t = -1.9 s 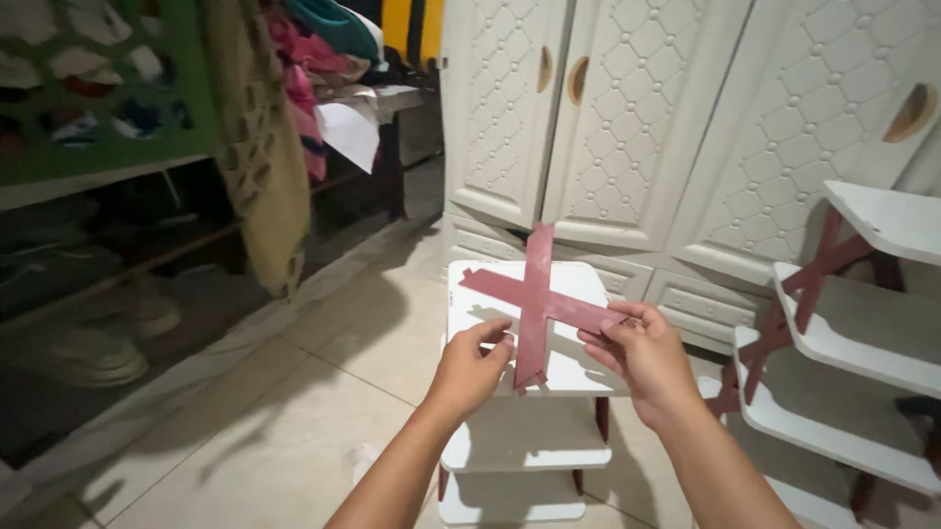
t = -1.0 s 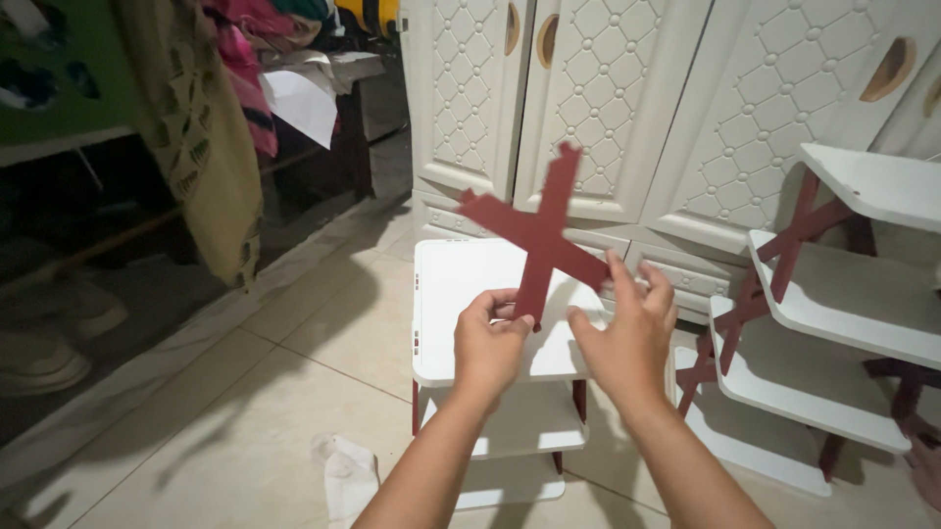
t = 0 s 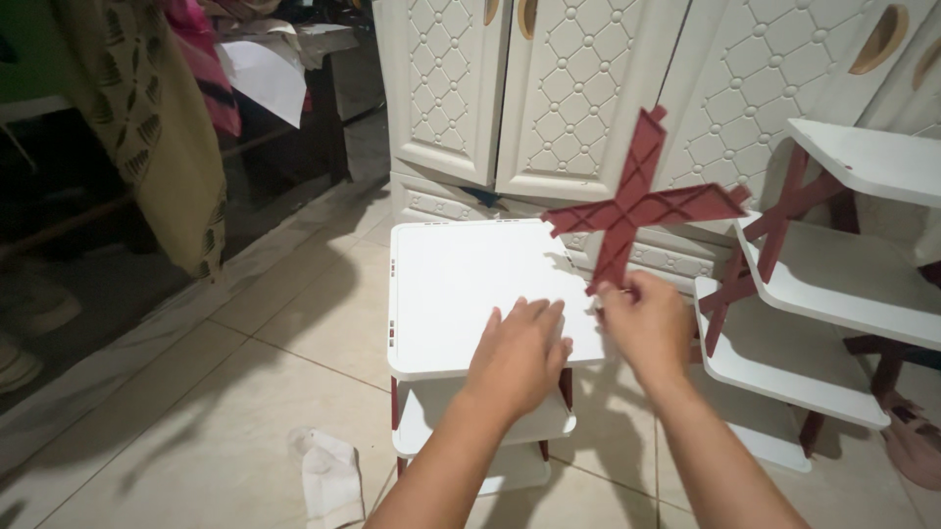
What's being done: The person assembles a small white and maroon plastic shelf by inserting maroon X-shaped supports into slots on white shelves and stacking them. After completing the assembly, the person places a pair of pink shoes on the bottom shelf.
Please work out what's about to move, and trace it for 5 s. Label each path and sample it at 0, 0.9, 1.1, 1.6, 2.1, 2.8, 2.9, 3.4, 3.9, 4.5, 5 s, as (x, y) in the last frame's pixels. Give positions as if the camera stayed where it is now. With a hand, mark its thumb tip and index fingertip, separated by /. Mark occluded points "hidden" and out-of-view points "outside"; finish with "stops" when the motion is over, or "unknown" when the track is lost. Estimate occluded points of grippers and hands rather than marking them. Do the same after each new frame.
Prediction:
maroon X-shaped support: (626, 215) (619, 227) (616, 229) (621, 230) (614, 236) (614, 237) (619, 235) (617, 235) (612, 242) stops
left hand: (563, 342)/(558, 306) (566, 348)/(562, 326) (568, 348)/(563, 327) (570, 351)/(562, 328) (570, 350)/(564, 326) (576, 356)/(568, 328) (574, 356)/(568, 327) (577, 355)/(570, 326) (570, 356)/(563, 330) (576, 352)/(567, 337) (578, 353)/(566, 330)
right hand: (604, 287)/(612, 292) (611, 296)/(616, 299) (609, 299)/(617, 299) (612, 303)/(618, 308) (613, 311)/(623, 322) (598, 236)/(590, 240) (605, 241)/(595, 242) (604, 242)/(596, 242) (597, 242)/(601, 247) (603, 283)/(625, 313) (604, 285)/(614, 313)

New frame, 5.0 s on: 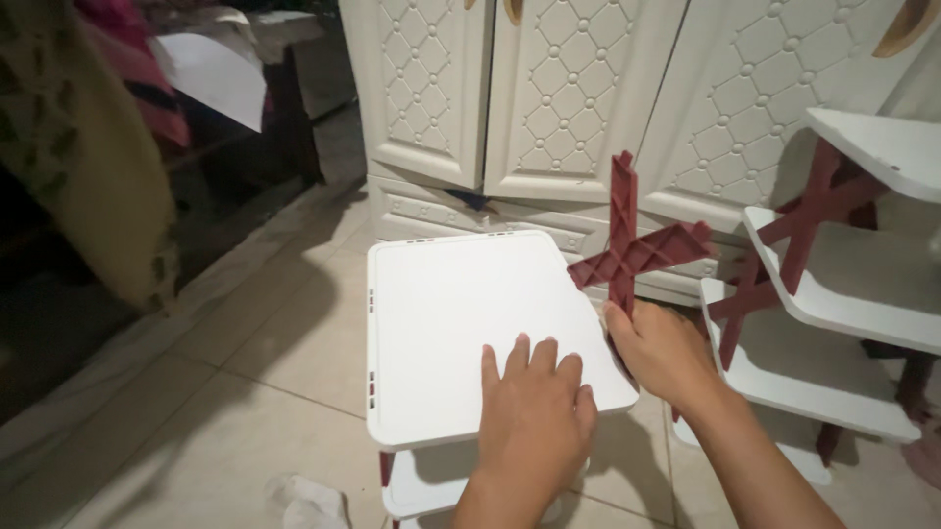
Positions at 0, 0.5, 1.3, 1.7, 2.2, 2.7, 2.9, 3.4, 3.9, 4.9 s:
maroon X-shaped support: (623, 260) (597, 284) (551, 295) (520, 306) (441, 310) (441, 304) (444, 306) stops
partly assembled white and maroon shelf: (488, 385) (450, 379) (420, 370) (442, 361) (460, 368) (465, 366) (464, 369) (469, 368) (466, 365) (477, 374)
left hand: (589, 392)/(573, 364) (456, 415)/(520, 377) (521, 447)/(508, 389) (453, 414)/(461, 380) (417, 369)/(392, 340) (471, 347)/(456, 338) (473, 340)/(459, 331) (476, 355)/(463, 343) (460, 373)/(452, 352) (413, 360)/(396, 329)
right hand: (611, 306)/(622, 335) (571, 333)/(577, 366) (582, 319)/(558, 273) (554, 321)/(547, 308) (521, 358)/(509, 349) (514, 357)/(510, 345) (515, 363)/(513, 348) (516, 372)/(528, 364) (511, 363)/(515, 349) (504, 362)/(506, 340)

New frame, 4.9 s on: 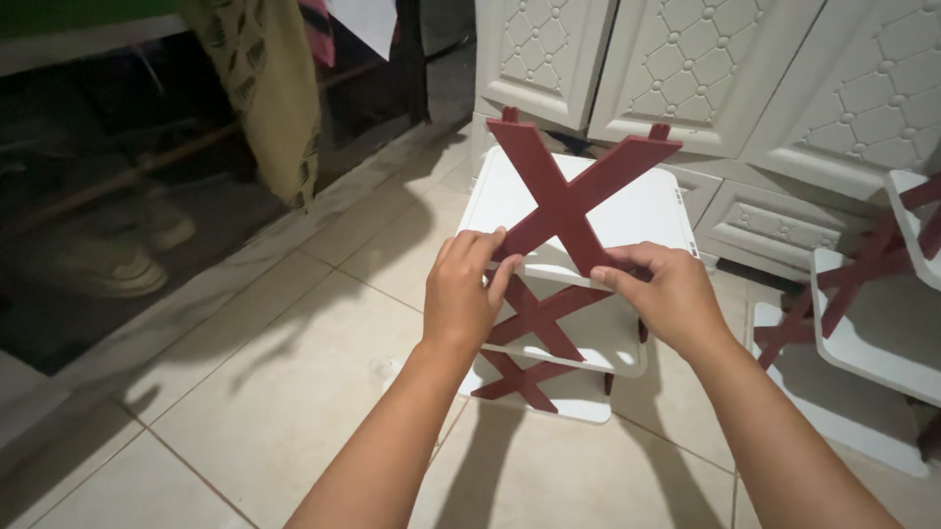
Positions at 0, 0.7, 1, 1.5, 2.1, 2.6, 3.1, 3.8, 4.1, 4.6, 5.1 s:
maroon X-shaped support: hidden outside outside outside outside outside outside outside outside (262, 473) (353, 419)
partly assembled white and maroon shelf: (566, 287) (548, 296) stops
left hand: (515, 260)/(503, 231) (441, 281)/(445, 257) (374, 310)/(378, 291) (260, 361)/(263, 343) (206, 439)/(209, 418) (199, 508)/(200, 480) outside (295, 496)/(277, 503) (292, 465)/(278, 441) (333, 381)/(299, 339) (369, 312)/(368, 292)
right hand: (596, 275)/(599, 258) (573, 260)/(598, 260) (492, 283)/(500, 280) (380, 317)/(380, 307) (298, 388)/(294, 380) (263, 454)/(260, 444) (279, 480)/(275, 465) (286, 496)/(259, 464) (302, 460)/(280, 408) (377, 427)/(379, 410) (461, 364)/(452, 367)

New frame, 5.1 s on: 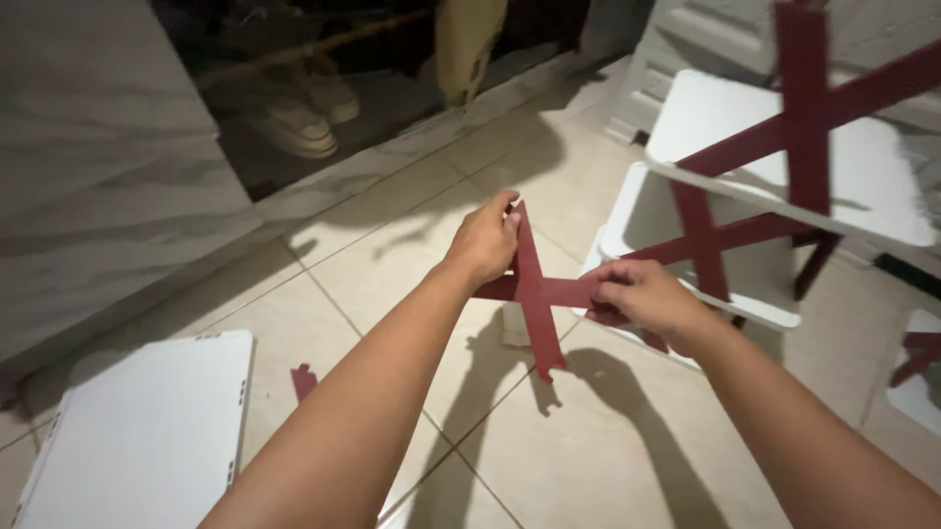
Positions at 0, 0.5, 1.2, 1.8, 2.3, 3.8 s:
maroon X-shaped support: (531, 289) (624, 281) (853, 231) outside outside outside
partly assembled white and maroon shelf: (743, 228) (743, 228) (743, 228) (721, 219) (711, 226) (719, 229)
left hand: (515, 216)/(513, 198) (633, 199)/(636, 180) (758, 205)/(779, 138) (763, 285)/(839, 227) (839, 291)/(806, 246) (756, 262)/(718, 227)
right hand: (594, 287)/(581, 289) (658, 307)/(648, 293) (894, 283)/(880, 267) outside outside (929, 224)/(936, 198)

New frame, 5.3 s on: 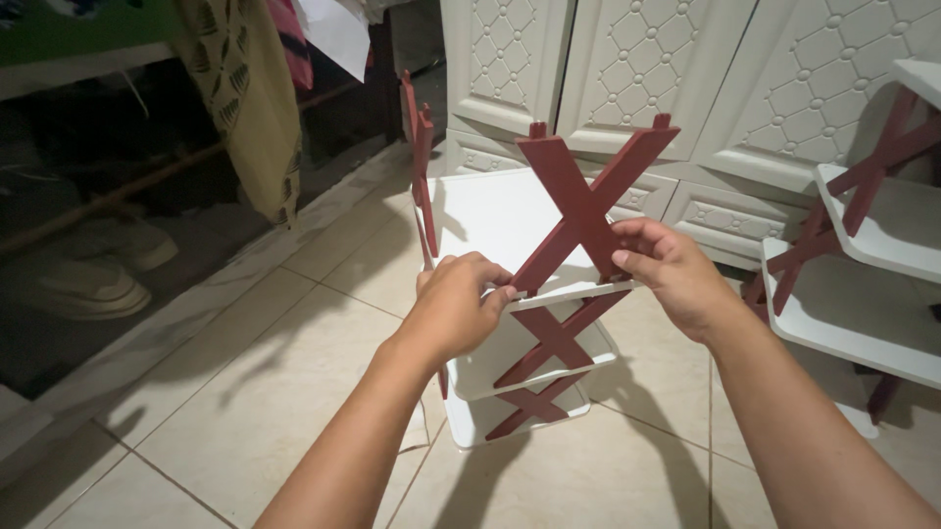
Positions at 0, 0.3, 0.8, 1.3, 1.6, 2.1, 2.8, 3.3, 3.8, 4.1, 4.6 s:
maroon X-shaped support: (584, 215) (585, 217) (581, 217) (579, 221) (578, 226) (581, 235) (576, 237) (575, 233) (571, 224) (568, 226) (443, 184)
right hand: (616, 254)/(605, 238) (618, 256)/(605, 238) (623, 259)/(609, 241) (628, 273)/(617, 261) (626, 277)/(616, 267) (619, 280)/(612, 262) (613, 280)/(606, 268) (609, 271)/(607, 258) (608, 263)/(603, 252) (607, 273)/(602, 254) (629, 264)/(626, 276)

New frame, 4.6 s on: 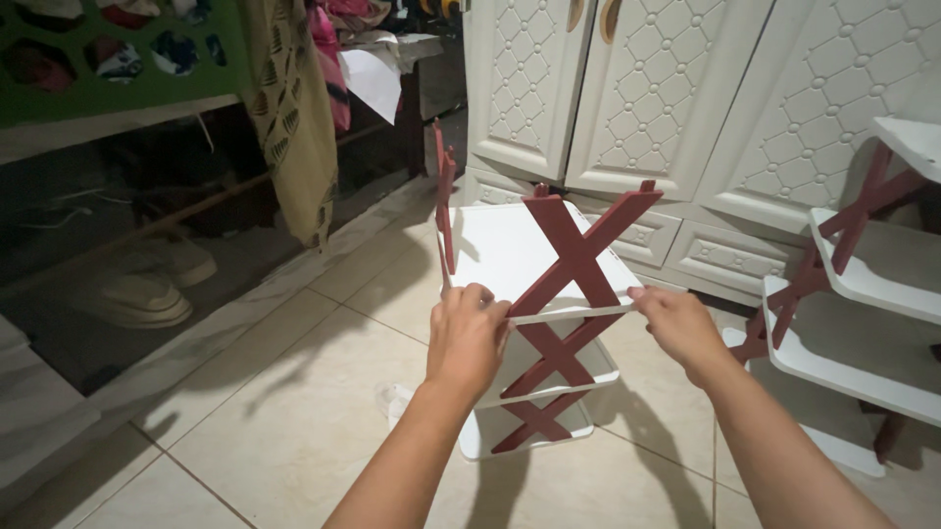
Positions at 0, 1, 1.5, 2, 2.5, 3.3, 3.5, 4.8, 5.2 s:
partly assembled white and maroon shelf: (537, 320) (520, 322) (530, 328) (545, 326) (554, 333) stops
left hand: (508, 325)/(509, 312) (460, 302)/(455, 276) (504, 305)/(446, 274) (493, 309)/(458, 266) (480, 310)/(457, 277) (355, 358)/(338, 335) (326, 377)/(310, 357) outside outside
right hand: (635, 296)/(632, 309) (593, 319)/(597, 337) (550, 329)/(548, 351) (514, 340)/(508, 334) (496, 351)/(492, 333) (376, 367)/(388, 341) (346, 374)/(358, 352) (246, 517)/(252, 495) (273, 526)/(278, 507)

